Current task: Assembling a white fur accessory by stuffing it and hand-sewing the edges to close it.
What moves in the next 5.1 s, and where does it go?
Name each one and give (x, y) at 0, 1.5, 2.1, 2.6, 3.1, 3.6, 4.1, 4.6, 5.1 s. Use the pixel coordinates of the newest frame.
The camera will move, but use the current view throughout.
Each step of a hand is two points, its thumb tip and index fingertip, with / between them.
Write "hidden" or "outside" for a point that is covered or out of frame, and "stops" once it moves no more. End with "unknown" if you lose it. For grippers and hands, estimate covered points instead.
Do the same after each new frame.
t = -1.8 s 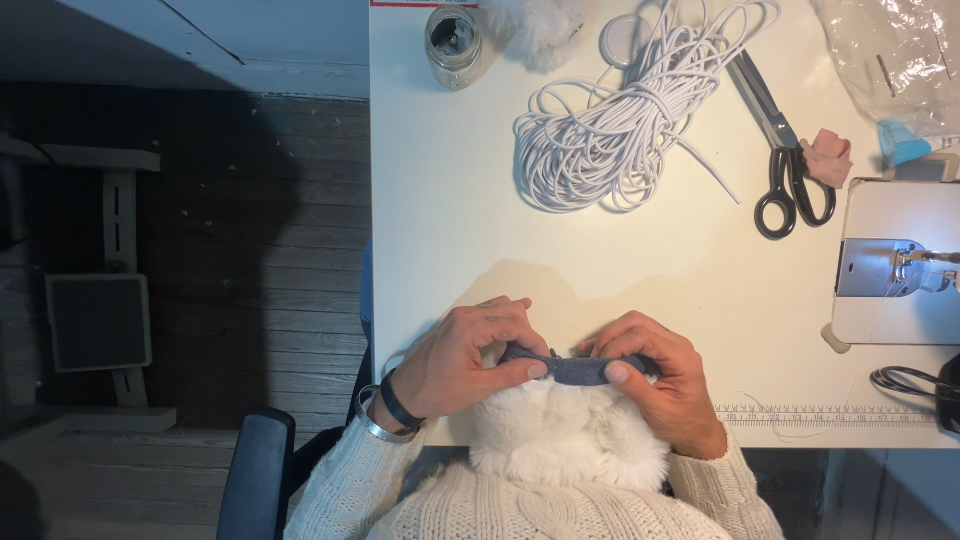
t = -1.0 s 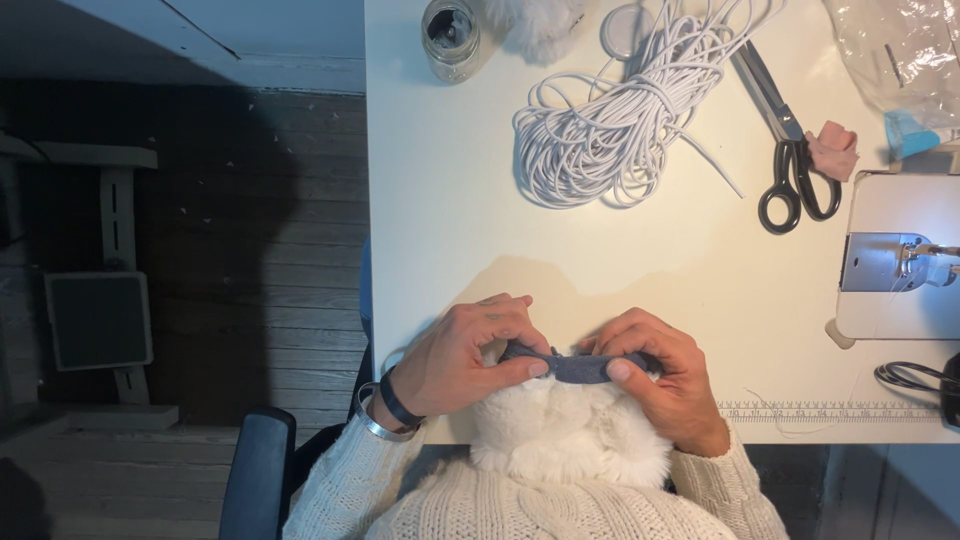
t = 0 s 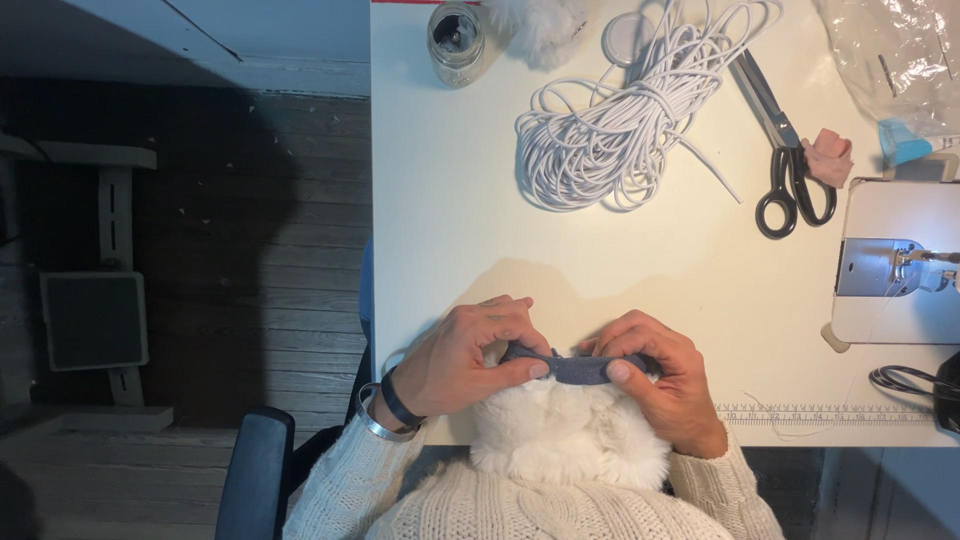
white fur accessory with blue cuff: (570, 426) (565, 249) (561, 351) (501, 306) (527, 292) (470, 340) (472, 284) (545, 277) (490, 325)
left hand: (538, 375)/(540, 361) outside (383, 300)/(377, 298) (314, 363)/(317, 297) (179, 331)/(202, 294) (148, 337)/(161, 301) (257, 356)/(291, 320) (300, 394)/(289, 372) (285, 415)/(259, 375)
right hand: (604, 371)/(604, 371) (910, 232)/(910, 193) (790, 410)/(753, 384) (709, 383)/(727, 310) (842, 258)/(848, 220) (853, 254)/(888, 248) (742, 341)/(735, 328) (798, 290)/(783, 222) (763, 333)/(757, 349)

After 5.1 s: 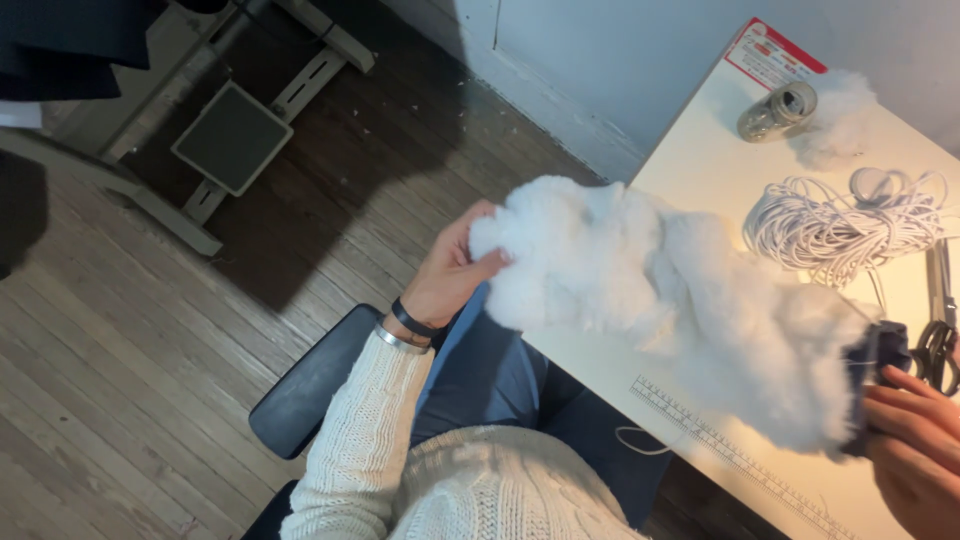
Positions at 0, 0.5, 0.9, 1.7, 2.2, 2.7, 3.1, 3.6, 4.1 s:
white fur accessory with blue cuff: (682, 300) (680, 280) (676, 251) (689, 255) (743, 235) (693, 268) (750, 253) (700, 290) (686, 288)
left hand: (507, 261)/(509, 223) (522, 232)/(517, 189) (546, 135)/(540, 112) (543, 174)/(542, 170) (830, 393)/outside (693, 355)/(828, 291) (814, 394)/(832, 378) (742, 284)/(754, 275) (719, 323)/(780, 276)
right hand: (861, 438)/(850, 448) (805, 438)/(832, 407) (843, 405)/(910, 337) (795, 404)/(906, 341) (811, 410)/(927, 350) (774, 422)/(854, 376) (786, 412)/(819, 399) (800, 371)/(805, 359) (769, 381)/(784, 358)

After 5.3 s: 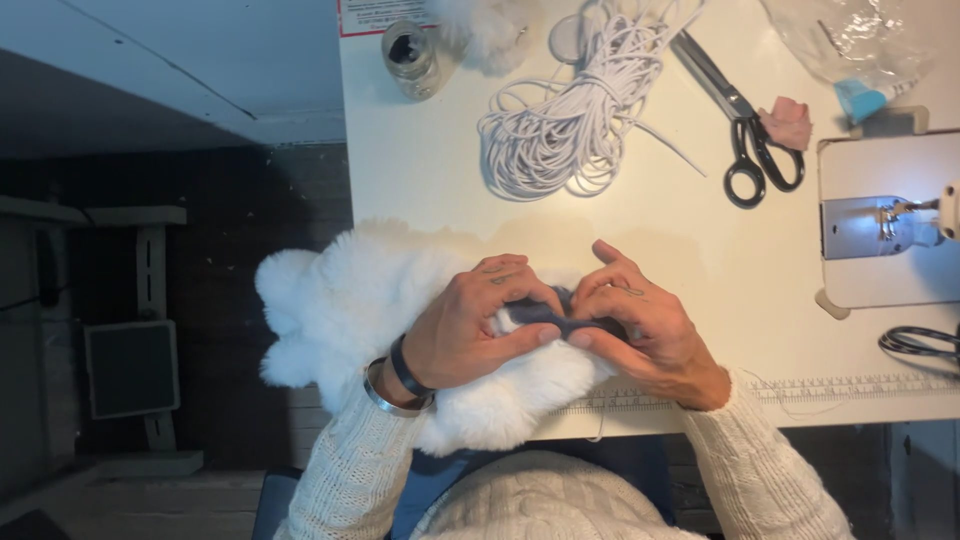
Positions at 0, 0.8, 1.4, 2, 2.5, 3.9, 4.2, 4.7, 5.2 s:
left hand: (557, 336)/(556, 313) (550, 341)/(549, 326) (532, 353)/(539, 329) (533, 345)/(535, 329) (542, 345)/(540, 331) (548, 373)/(552, 343) stops
right hand: (573, 340)/(572, 327) (573, 349)/(573, 341) (575, 373)/(575, 361) (578, 357)/(579, 349) stops

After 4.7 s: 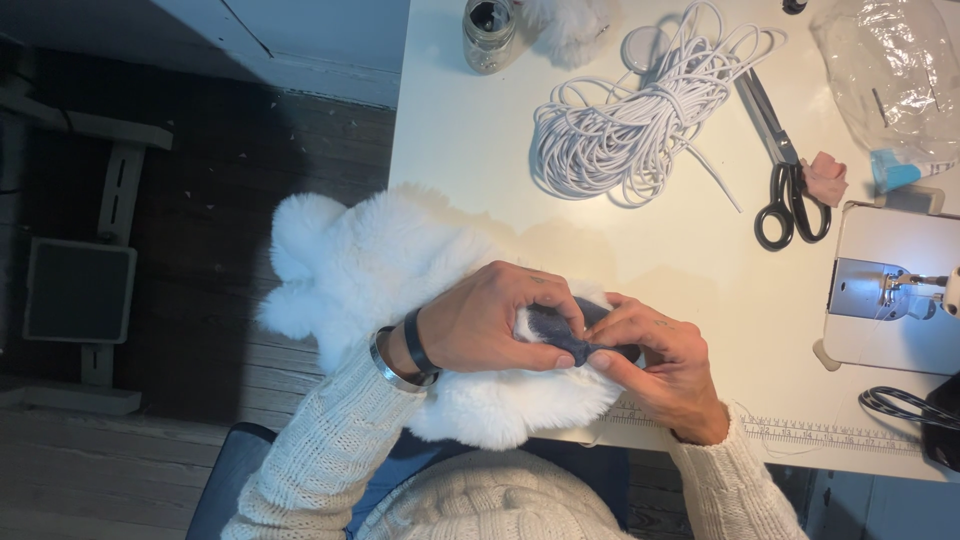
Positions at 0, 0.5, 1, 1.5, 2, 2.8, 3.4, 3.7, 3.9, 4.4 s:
white fur accessory with blue cuff: (414, 295) (414, 297) (414, 297) (414, 297) (413, 296) (414, 297) (415, 296) (419, 275) (522, 403) (546, 429)
left hand: (566, 362)/(575, 337) (566, 361)/(575, 339) (565, 362)/(575, 338) (565, 362)/(575, 338) (565, 361)/(574, 337) (566, 362)/(575, 339) (569, 363)/(578, 339) (589, 356)/(599, 322) (662, 371)/(689, 339) (628, 349)/(635, 341)
right hand: (593, 358)/(593, 352) (591, 361)/(593, 355) (591, 359)/(592, 353) (591, 359)/(591, 353) (589, 360)/(591, 352) (590, 360)/(591, 354) (593, 360)/(594, 354) (617, 347)/(623, 339) (721, 354)/(732, 340) (683, 403)/(692, 371)

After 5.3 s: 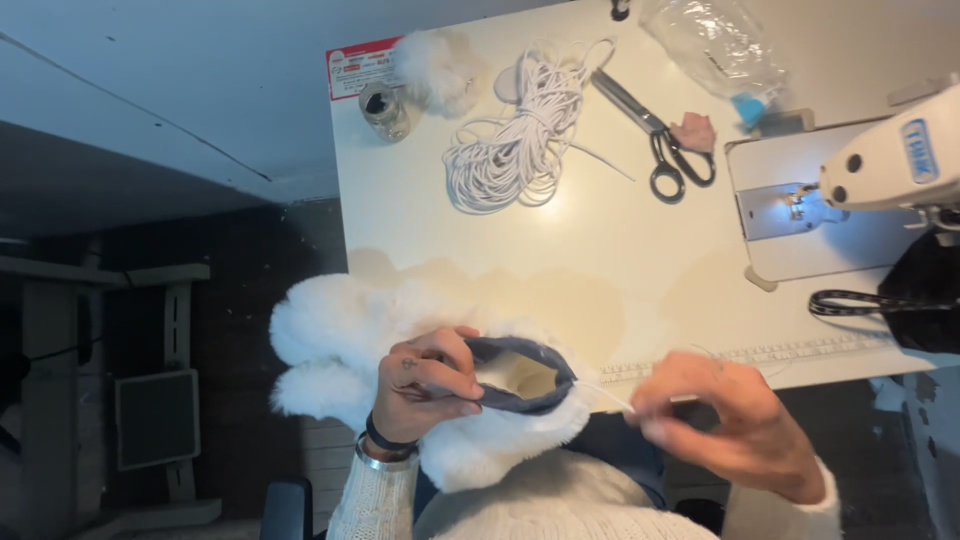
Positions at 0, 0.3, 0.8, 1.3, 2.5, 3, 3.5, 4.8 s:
white fur accessory with blue cuff: (427, 375) (422, 374) (441, 400) (444, 414) (453, 420) (463, 388) (449, 371) (438, 361)
black-handled scissors: (658, 137) (658, 137) (658, 137) (658, 137) (658, 137) (666, 138) (675, 180) (644, 442)
left hand: (484, 416)/(476, 396) (485, 415)/(476, 398) (476, 361)/(489, 334) (496, 369)/(493, 348) (520, 368)/(507, 360) (502, 310)/(491, 314) (498, 287)/(492, 271) (565, 334)/(568, 317)
right hand: (650, 437)/(642, 415) (575, 440)/(572, 380) (585, 372)/(571, 352) (548, 378)/(538, 366) (549, 379)/(541, 363) (682, 192)/(698, 176) (700, 229)/(714, 229) (665, 503)/(655, 518)

